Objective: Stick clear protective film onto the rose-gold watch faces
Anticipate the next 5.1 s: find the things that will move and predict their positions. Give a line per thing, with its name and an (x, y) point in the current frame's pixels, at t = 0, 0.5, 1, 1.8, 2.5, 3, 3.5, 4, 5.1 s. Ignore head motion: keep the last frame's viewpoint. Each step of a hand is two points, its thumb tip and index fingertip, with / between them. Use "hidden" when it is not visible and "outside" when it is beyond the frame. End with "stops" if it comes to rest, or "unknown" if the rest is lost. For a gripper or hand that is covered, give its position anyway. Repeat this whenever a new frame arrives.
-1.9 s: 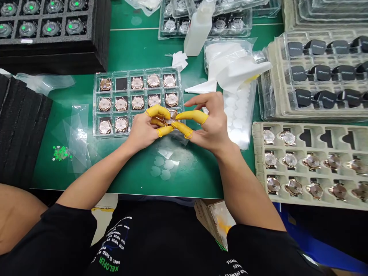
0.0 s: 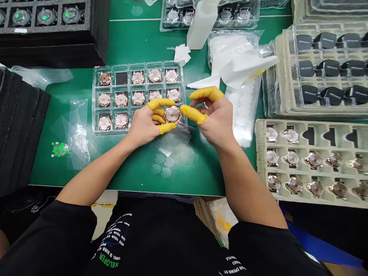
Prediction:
rose-gold watch case: (173, 114) (172, 114) (172, 114) (169, 108) (172, 113) (179, 124) (175, 122) (175, 123) (175, 127)
small yellow scraper pad: (258, 74) (258, 74) (258, 74) (258, 74) hidden hidden (195, 111) (198, 112) (184, 122)
large white cloth: (244, 67) (244, 67) (244, 67) (244, 67) (266, 51) (264, 56) (253, 91) stops
clear protective film strip: (183, 133) (182, 135) (183, 132) (186, 124) (187, 128) (194, 139) (190, 135) (190, 134) (185, 141)
left hand: (174, 128)/(174, 105) (174, 128)/(173, 104) (173, 128)/(173, 105) (176, 124)/(170, 98) (176, 128)/(172, 105) (182, 137)/(180, 115) (179, 135)/(176, 116) (181, 135)/(176, 116) (180, 138)/(177, 120)
right hand: (181, 110)/(189, 101) (174, 108)/(179, 118) (181, 104)/(181, 107) (245, 93)/(254, 85) (246, 66)/(258, 55) (263, 74)/(250, 75) (201, 115)/(192, 107) (192, 114)/(204, 94) (189, 119)/(177, 126)

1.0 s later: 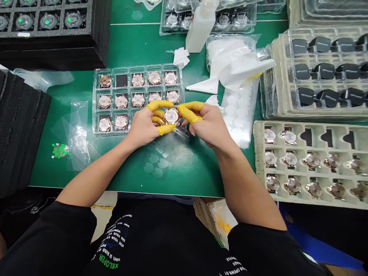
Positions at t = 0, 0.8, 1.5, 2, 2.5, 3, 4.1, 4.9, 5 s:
rose-gold watch case: (171, 116) (168, 110) (171, 115) (178, 126) (174, 123) (174, 124) (175, 128) (174, 125) (175, 125)
small yellow scraper pad: (254, 77) (254, 77) hidden hidden (194, 113) (197, 114) (183, 124) (197, 117) (191, 124)
large white cloth: (241, 71) (241, 71) (263, 54) (261, 60) (250, 93) stops
clear protective film strip: (182, 133) (185, 126) (186, 130) (193, 140) (189, 136) (189, 135) (184, 142) (188, 138) (188, 141)
left hand: (173, 130)/(172, 107) (175, 126)/(169, 100) (176, 129)/(171, 107) (181, 139)/(179, 117) (178, 137)/(175, 118) (180, 136)/(175, 118) (179, 139)/(177, 121) (181, 136)/(175, 118) (181, 136)/(174, 118)
right hand: (180, 106)/(180, 109) (243, 95)/(251, 87) (244, 69)/(255, 58) (260, 77)/(248, 77) (200, 116)/(191, 109) (191, 116)/(203, 97) (188, 120)/(176, 128) (188, 120)/(200, 123) (187, 124)/(198, 128)

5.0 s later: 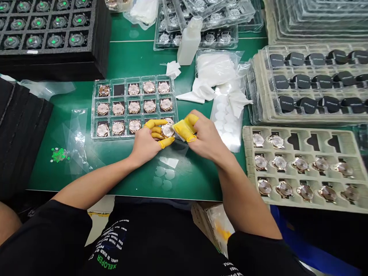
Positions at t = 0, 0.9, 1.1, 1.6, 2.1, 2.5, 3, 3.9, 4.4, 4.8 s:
rose-gold watch case: (168, 130) (166, 130) (168, 133) (169, 131) (173, 103) hidden hidden (115, 90) stops
rose-gold watch case: (103, 90) (103, 90) (103, 90) (103, 90) (103, 90) (103, 90) (123, 101) (165, 124) (164, 124) (163, 121)
small yellow scraper pad: (181, 129) (180, 129) (176, 132) (189, 124) (196, 122) stops
clear protective film strip: (181, 146) hidden hidden (181, 142) (182, 138) hidden hidden hidden (177, 133) (177, 131)
left hand: (174, 141)/(167, 124) (173, 141)/(167, 124) (174, 145)/(169, 126) (173, 142)/(170, 124) (172, 142)/(173, 123) (173, 145)/(176, 138) (167, 144)/(162, 147) (170, 138)/(166, 114) (168, 135)/(164, 117) (168, 134)/(164, 116)
right hand: (179, 129)/(188, 133) (175, 135)/(181, 134) (174, 134)/(183, 134) (184, 123)/(189, 123) (168, 102)/(169, 97) (117, 91)/(118, 89) (108, 96)/(105, 90) (159, 126)/(167, 108) (180, 106)/(181, 99) (179, 73)/(175, 66)

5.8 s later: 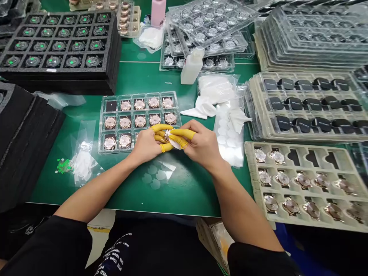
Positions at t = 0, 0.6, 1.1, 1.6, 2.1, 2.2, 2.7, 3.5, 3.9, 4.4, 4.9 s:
rose-gold watch case: (168, 136) (168, 138) (171, 135) (170, 135) (170, 135) (170, 134) (166, 136) (171, 135) (179, 148) (180, 149) (176, 144)
small folded white wipe: (174, 141) (173, 142) (192, 124) hidden hidden hidden hidden (209, 124) stops
clear protective film strip: hidden hidden (185, 145) (183, 146) hidden hidden hidden (187, 141) (192, 153) (190, 151) (188, 149)
left hand: (174, 149)/(172, 130) (175, 150)/(175, 131) (176, 147)/(172, 128) (175, 148)/(172, 128) (175, 148)/(173, 128) (174, 147)/(172, 128) (175, 150)/(174, 131) (176, 147)/(173, 129) (178, 153)/(184, 145) (178, 155)/(184, 145) (179, 159)/(180, 138)
right hand: (176, 137)/(172, 134) (175, 137)/(172, 135) (189, 121)/(188, 119) (234, 122)/(235, 121) (178, 139)/(173, 138) (177, 139)/(170, 136) (174, 136)/(173, 135) (194, 126)/(195, 118) (185, 141)/(184, 141) (185, 135)/(185, 138) (184, 135)/(181, 137)

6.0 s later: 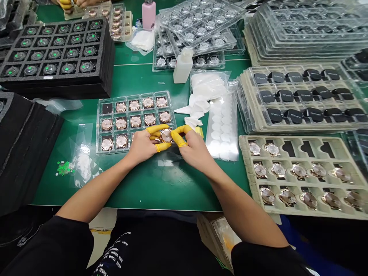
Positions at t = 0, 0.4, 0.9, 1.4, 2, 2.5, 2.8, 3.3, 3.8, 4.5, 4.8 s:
small yellow scraper pad: (198, 132) (198, 132) (198, 132) (198, 132) (198, 133) (192, 123) (184, 129) (174, 138) (182, 130) (173, 142) (176, 134)
clear protective film strip: (177, 153) (177, 154) (176, 153) (176, 153) (181, 143) (180, 142) (177, 145) (178, 144) (178, 144) (176, 151) (176, 151)
right hand: (172, 133)/(173, 138) (172, 133)/(172, 137) (171, 133)/(172, 137) (171, 133)/(172, 137) (198, 135)/(202, 131) (193, 124)/(196, 123) (175, 132)/(183, 128) (172, 140)/(178, 144) (181, 132)/(176, 132) (174, 141)/(171, 145) (174, 137)/(176, 137)

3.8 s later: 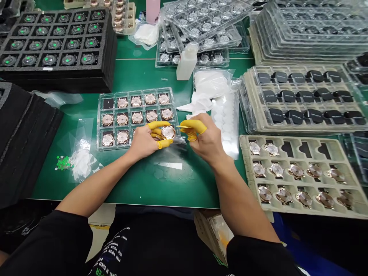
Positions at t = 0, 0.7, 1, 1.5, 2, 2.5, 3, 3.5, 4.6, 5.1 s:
rose-gold watch case: (168, 133) (168, 131) (168, 133) (170, 133) (155, 100) (107, 107) (111, 105) (111, 105) hidden hidden
clear plastic tray of rose-gold watches: (137, 117) (137, 117) (137, 117) (137, 117) (137, 117) (137, 117) (137, 117) (146, 120) hidden (340, 202)
small yellow scraper pad: (184, 127) (175, 139) (178, 131) (188, 129) (195, 127) (201, 124) stops
clear protective film strip: (180, 141) (177, 148) (178, 148) (181, 143) (181, 142) (182, 141) (182, 139) (196, 155) (190, 146) (185, 141)
left hand: (171, 144)/(170, 126) (169, 144)/(169, 125) (170, 144)/(171, 126) (172, 145)/(172, 126) (178, 145)/(175, 130) (174, 149)/(170, 147) (174, 144)/(176, 141) (175, 168)/(188, 167) (177, 155)/(182, 156) (175, 150)/(180, 150)
right hand: (184, 129)/(178, 129) (176, 138)/(173, 142) (176, 134)/(178, 134) (190, 125)/(192, 123) (154, 101)/(153, 96) (112, 101)/(109, 98) (177, 127)/(181, 120) (182, 115)/(191, 116) unknown

